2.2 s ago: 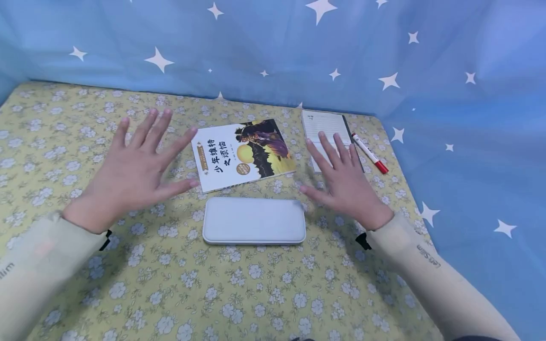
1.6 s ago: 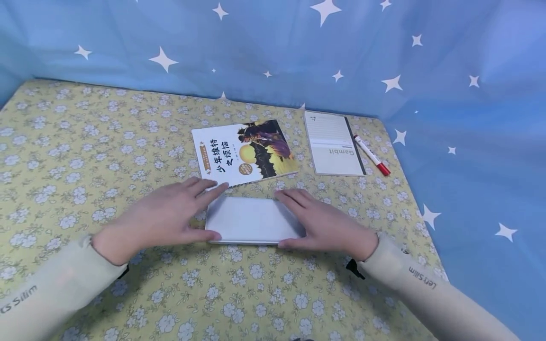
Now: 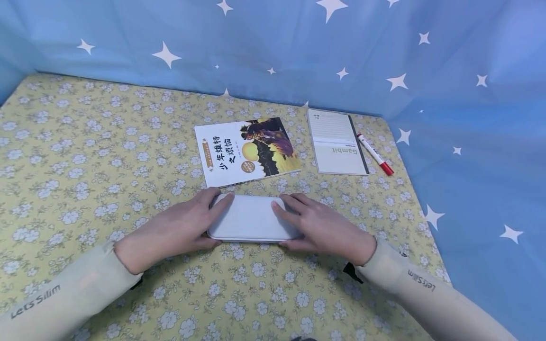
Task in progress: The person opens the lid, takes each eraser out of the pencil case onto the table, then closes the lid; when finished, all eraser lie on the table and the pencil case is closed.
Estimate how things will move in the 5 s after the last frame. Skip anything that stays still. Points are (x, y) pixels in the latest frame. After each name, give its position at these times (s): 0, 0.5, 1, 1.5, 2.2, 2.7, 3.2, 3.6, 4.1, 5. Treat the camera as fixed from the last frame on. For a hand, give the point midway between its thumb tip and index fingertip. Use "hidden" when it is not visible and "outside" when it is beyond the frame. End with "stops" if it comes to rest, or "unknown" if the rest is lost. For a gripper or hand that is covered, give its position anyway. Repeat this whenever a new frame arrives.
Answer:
white pencil case lid: (254, 217) (254, 217) (255, 217) (257, 216) (261, 210) (263, 201) (263, 183) (263, 178) stops
left hand: (232, 219) (232, 220) (233, 220) (233, 218) (227, 215) (220, 209) stops
right hand: (284, 226) (284, 225) (284, 226) (285, 223) (304, 218) (309, 207) (315, 175) (317, 168) (317, 168) (292, 203)

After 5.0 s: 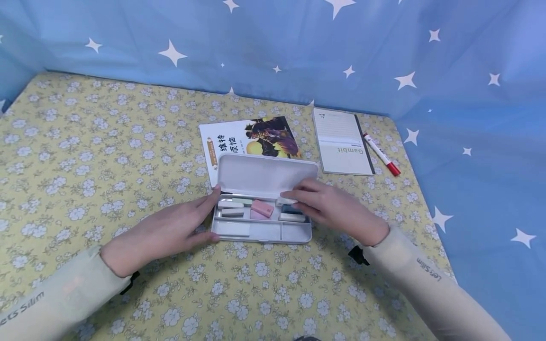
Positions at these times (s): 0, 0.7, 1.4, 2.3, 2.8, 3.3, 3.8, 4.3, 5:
white eraser with small mark: (287, 201) (286, 201) (285, 202) (302, 196) (331, 187) (334, 185) stops
right hand: (296, 203) (296, 203) (297, 202) (312, 196) (340, 188) (344, 184) stops

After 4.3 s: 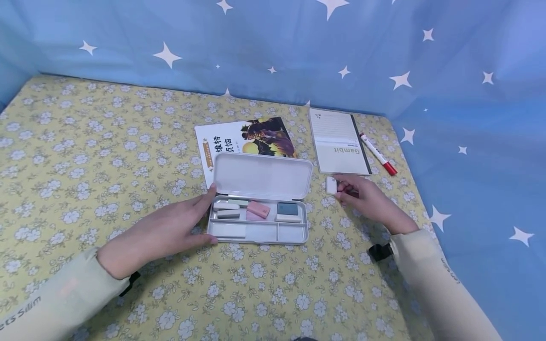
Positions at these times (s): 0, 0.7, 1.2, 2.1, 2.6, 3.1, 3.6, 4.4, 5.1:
plain white eraser: (288, 218) (288, 218) (288, 218) (284, 218) (281, 219) (292, 213) (321, 196) (351, 189) (350, 190)
right hand: (341, 184) (341, 183) (313, 204) (297, 221) (295, 223) (302, 213) (330, 195) (360, 188) (360, 189)

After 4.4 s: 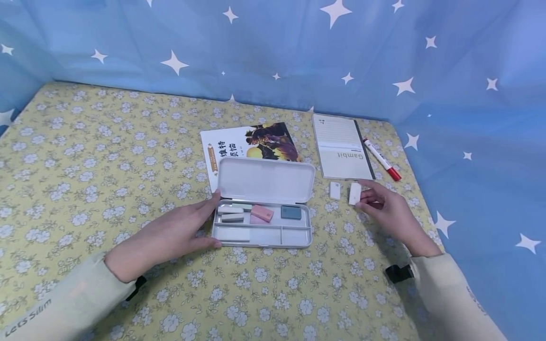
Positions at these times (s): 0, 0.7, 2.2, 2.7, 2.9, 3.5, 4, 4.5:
right hand: (364, 192) (363, 194) (351, 189) (295, 212) (283, 213) (270, 215) (266, 213) (265, 215)

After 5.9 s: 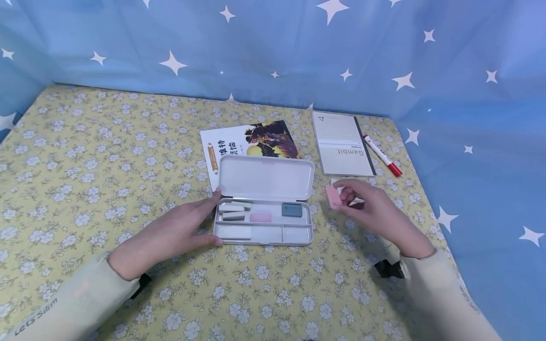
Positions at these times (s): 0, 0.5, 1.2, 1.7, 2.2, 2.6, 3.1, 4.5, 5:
pink eraser: (334, 197) (362, 193) (374, 193) stops
right hand: (340, 197) (369, 192) (381, 194) (381, 195) (379, 195) (383, 184) (323, 200) (298, 215) (300, 220)

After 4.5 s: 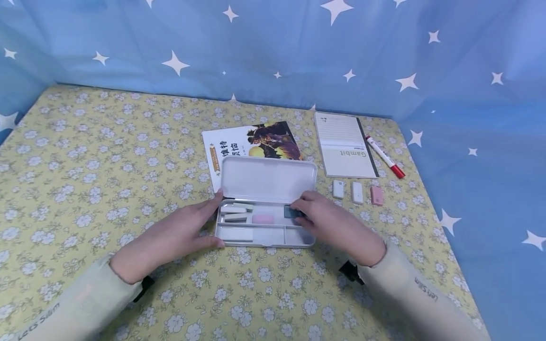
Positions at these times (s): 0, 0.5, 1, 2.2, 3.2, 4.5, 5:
teal eraser: (293, 212) (294, 217) (295, 218) (292, 218) (301, 210) (395, 199) (399, 200)
right hand: (300, 217) (302, 222) (303, 220) (298, 220) (312, 207) (405, 198) (408, 200)

